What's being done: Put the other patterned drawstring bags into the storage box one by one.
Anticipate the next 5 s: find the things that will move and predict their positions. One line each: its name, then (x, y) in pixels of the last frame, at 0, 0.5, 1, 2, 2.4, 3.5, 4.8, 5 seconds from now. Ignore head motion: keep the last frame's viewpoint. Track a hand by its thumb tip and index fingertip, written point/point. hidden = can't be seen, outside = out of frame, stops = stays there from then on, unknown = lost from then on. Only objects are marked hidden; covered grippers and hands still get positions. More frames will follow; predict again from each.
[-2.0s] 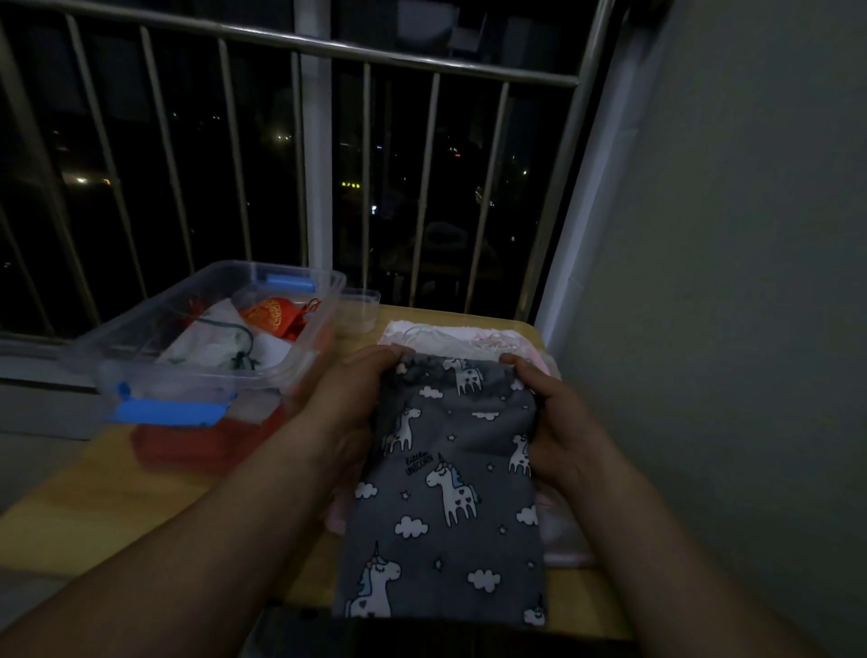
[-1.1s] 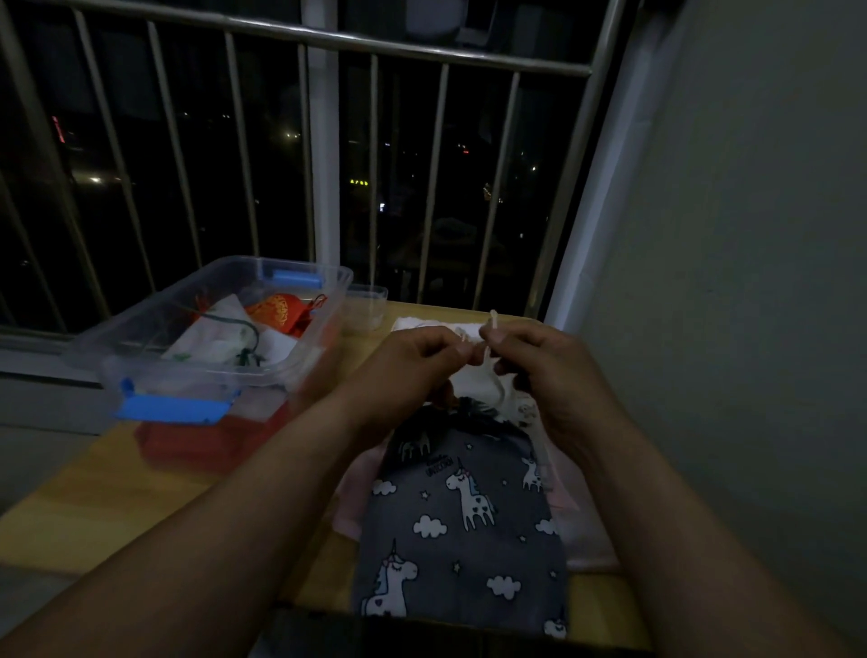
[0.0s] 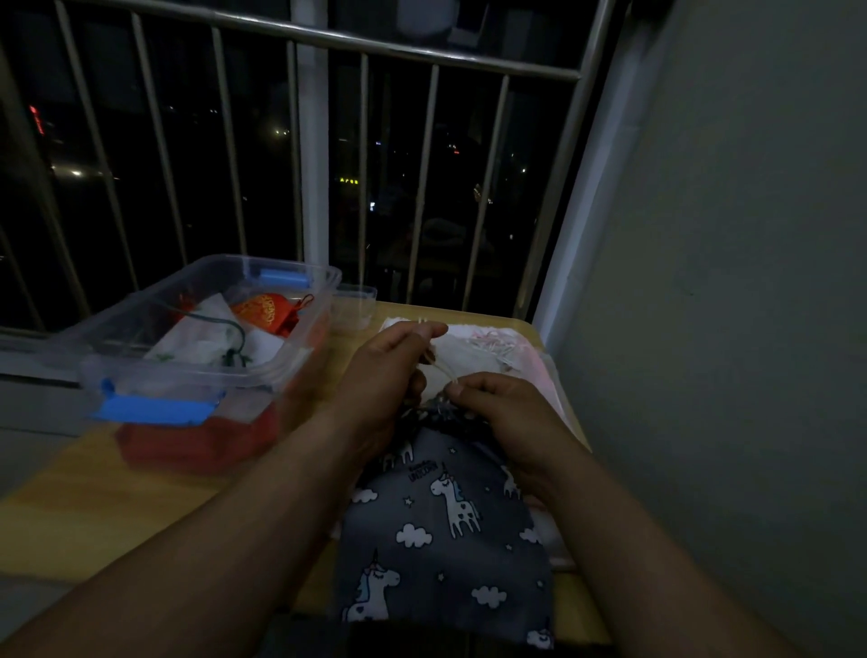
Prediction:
gray unicorn-print drawstring bag: (447, 526) (410, 544) (399, 570) (416, 556) (407, 552) (443, 559) (495, 564) (502, 565)
left hand: (424, 330)/(447, 329) (396, 333)/(416, 330) (433, 316)/(456, 321) (450, 382)/(437, 397) (454, 402)/(445, 413) (454, 397)/(438, 409) (468, 386)/(445, 406) (461, 390)/(456, 409)
right hand: (448, 389)/(442, 397) (443, 378)/(437, 384) (424, 405)/(422, 428) (457, 396)/(454, 399) (461, 396)/(458, 399) (456, 395)/(454, 400) (467, 389)/(458, 396) (470, 369)/(461, 380)

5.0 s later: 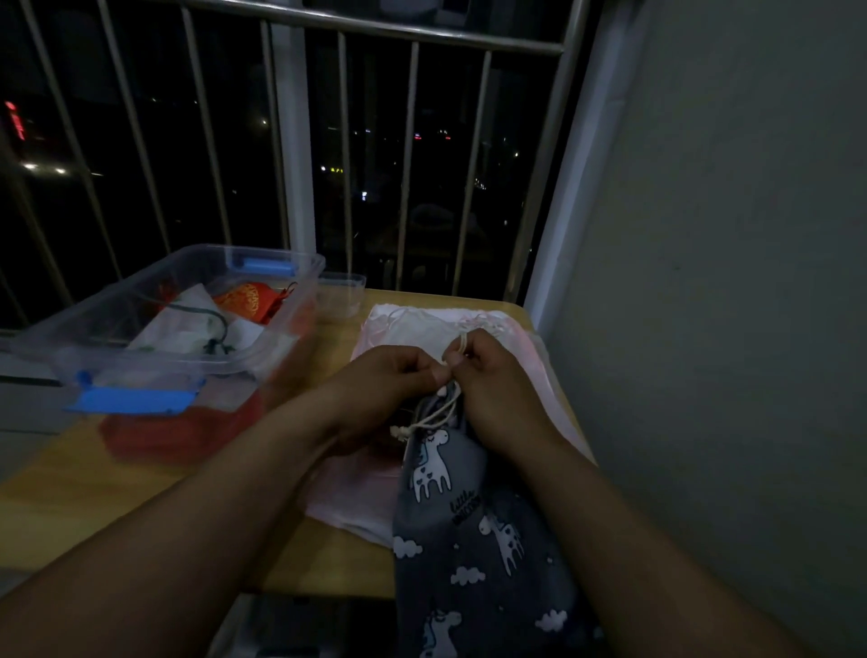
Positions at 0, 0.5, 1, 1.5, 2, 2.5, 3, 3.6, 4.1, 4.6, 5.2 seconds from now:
gray unicorn-print drawstring bag: (488, 540) (482, 508) (457, 501) (460, 468) (462, 393) (277, 268) (262, 326) (199, 339) stops
translucent white drawstring bag with green-labeled sachet: (427, 332) (427, 332) (427, 332) (427, 332) (427, 332) (427, 332) (427, 332) (427, 332) (427, 332) (416, 378) (420, 400)
left hand: (446, 372)/(443, 390) (408, 364)/(400, 371) (406, 361)/(395, 367) (413, 357)/(412, 374) (403, 330)/(385, 263) (88, 225)/(129, 203) (175, 313)/(194, 322) (256, 262)/(266, 251) (395, 337)/(398, 322) (384, 367)/(371, 321) (391, 328)/(366, 321)
right hand: (455, 351)/(447, 362) (450, 350)/(450, 364) (454, 355)/(459, 376) (460, 347)/(460, 356) (482, 322)/(482, 314) (307, 204)/(273, 174) (199, 282)/(181, 261) (339, 276)/(312, 259) (475, 360)/(456, 343) (472, 374)/(455, 358) (474, 372)/(458, 349)

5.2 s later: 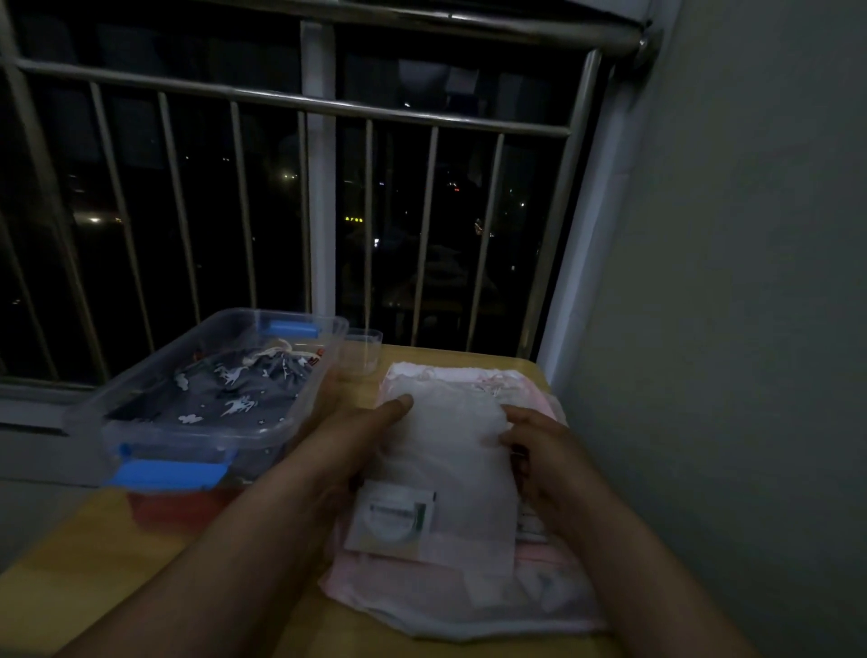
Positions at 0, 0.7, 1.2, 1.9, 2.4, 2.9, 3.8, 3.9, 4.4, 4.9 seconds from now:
translucent white drawstring bag with green-labeled sachet: (444, 478) (461, 535) (464, 523) (467, 543) (451, 587) (484, 580) (466, 569) (466, 567) (442, 602) outside
left hand: (414, 400)/(391, 395) (427, 416)/(445, 424) (417, 404)/(434, 415) (399, 405)/(400, 414) (415, 413)/(406, 424) (478, 448)/(483, 463) (450, 412)/(452, 431) (443, 407)/(446, 428) (415, 390)/(423, 412) (427, 391)/(447, 407)
right hand: (494, 441)/(478, 417) (491, 417)/(476, 420) (502, 414)/(481, 413) (536, 427)/(552, 441) (522, 431)/(541, 443) (489, 396)/(473, 397) (450, 465)/(446, 473) (453, 461)/(454, 466) (459, 461)/(457, 469) (431, 494)/(421, 516)

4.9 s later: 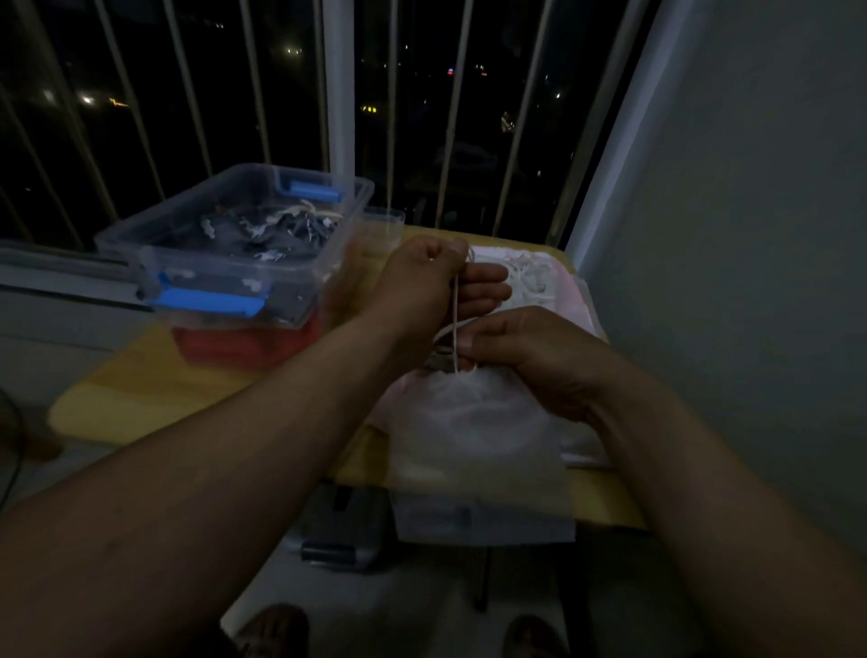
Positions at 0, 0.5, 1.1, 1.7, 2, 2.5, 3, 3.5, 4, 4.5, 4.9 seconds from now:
translucent white drawstring bag with green-labeled sachet: (477, 454) (434, 469) (476, 474) (468, 456) (463, 462) (463, 463) (448, 433) (457, 410) (454, 402) (453, 407) (469, 410)
left hand: (461, 244)/(480, 263) (471, 242)/(477, 257) (473, 356)/(463, 346) (468, 334)/(467, 341) (469, 342)/(446, 359) (457, 347)/(450, 369) (467, 320)/(458, 320) (469, 297)/(452, 317) (472, 284)/(453, 297) (456, 296)/(457, 310) (456, 297)/(434, 312)
right hand: (460, 344)/(450, 361) (457, 354)/(452, 375) (463, 345)/(459, 367) (475, 328)/(469, 348) (463, 344)/(462, 355) (466, 351)/(467, 352) (468, 318)/(464, 315) (468, 288)/(463, 295) (468, 278)/(459, 281) (459, 291)/(452, 295) (465, 284)/(457, 292)

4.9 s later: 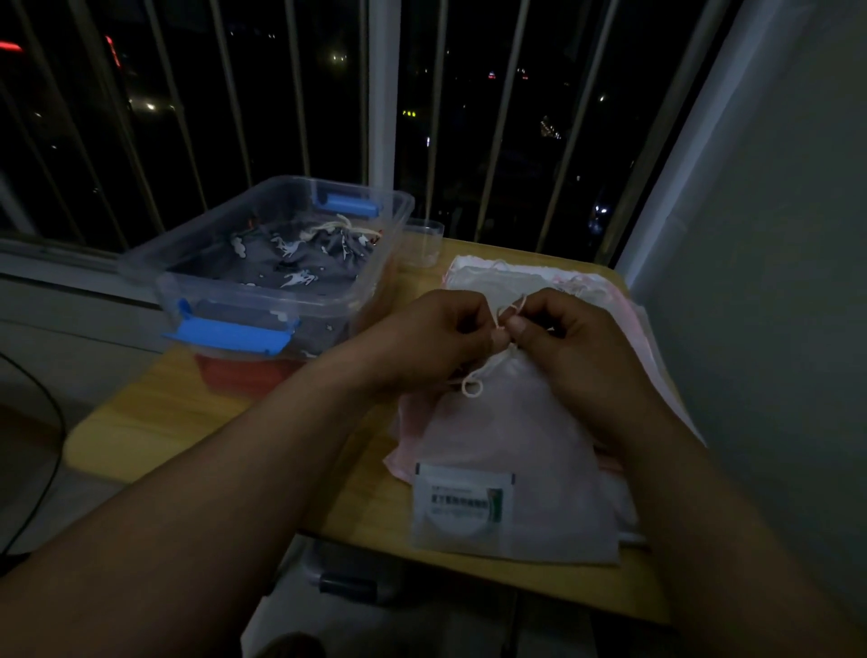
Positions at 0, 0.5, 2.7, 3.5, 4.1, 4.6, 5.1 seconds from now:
translucent white drawstring bag with green-labeled sachet: (512, 461) (515, 426) (309, 248) stops
translucent white drawstring bag with bracelet: (490, 284) (490, 284) hidden (503, 349) (522, 370) (518, 432) (517, 429)
left hand: (504, 332)/(477, 346) (483, 317)/(474, 331) (447, 303)/(464, 317) (452, 327)/(433, 312) (474, 290)/(470, 326) (485, 301)/(499, 308) (470, 297)/(488, 303)
right hand: (515, 317)/(504, 327) (550, 307)/(534, 310) (418, 194)/(409, 229) (576, 321)/(551, 350) (563, 345)/(545, 329) (568, 323)/(547, 326) (575, 317)/(560, 321)

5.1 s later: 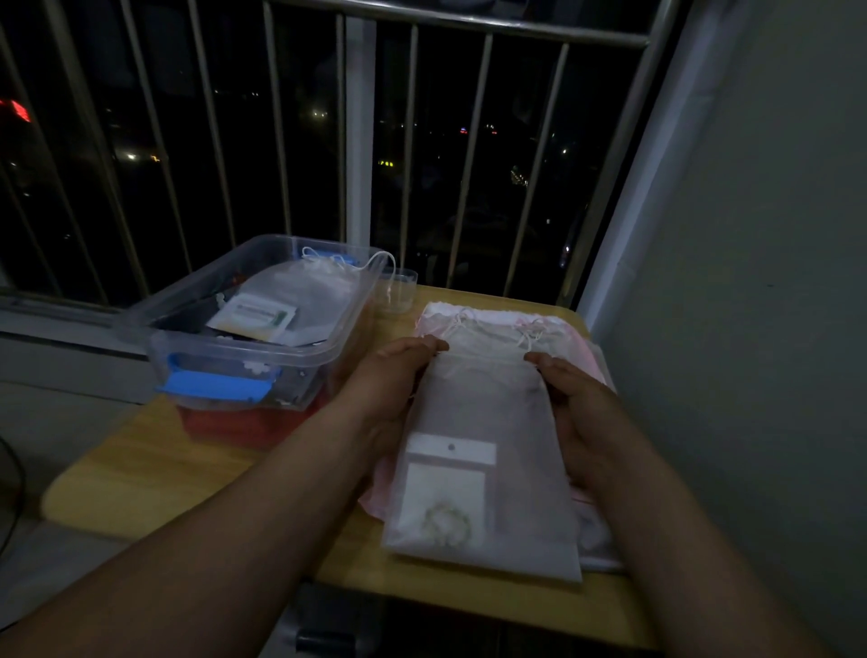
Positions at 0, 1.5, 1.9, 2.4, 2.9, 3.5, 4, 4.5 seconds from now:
translucent white drawstring bag with bracelet: (485, 464) (482, 548) (508, 515) (494, 491) (484, 526) (475, 523) (484, 518) (489, 514)
left hand: (438, 342)/(455, 348) (499, 370)/(504, 389) (483, 354)/(489, 374) (469, 332)/(484, 346) (439, 309)/(457, 322) (483, 327)/(488, 336) (486, 376)/(475, 388) (481, 370)/(471, 382)
right hand: (532, 359)/(518, 363) (517, 338)/(495, 340) (499, 357)/(492, 377) (491, 376)/(479, 385) (482, 392)/(475, 396) (482, 389)/(474, 398) (492, 394)/(489, 399) (485, 384)/(481, 390)

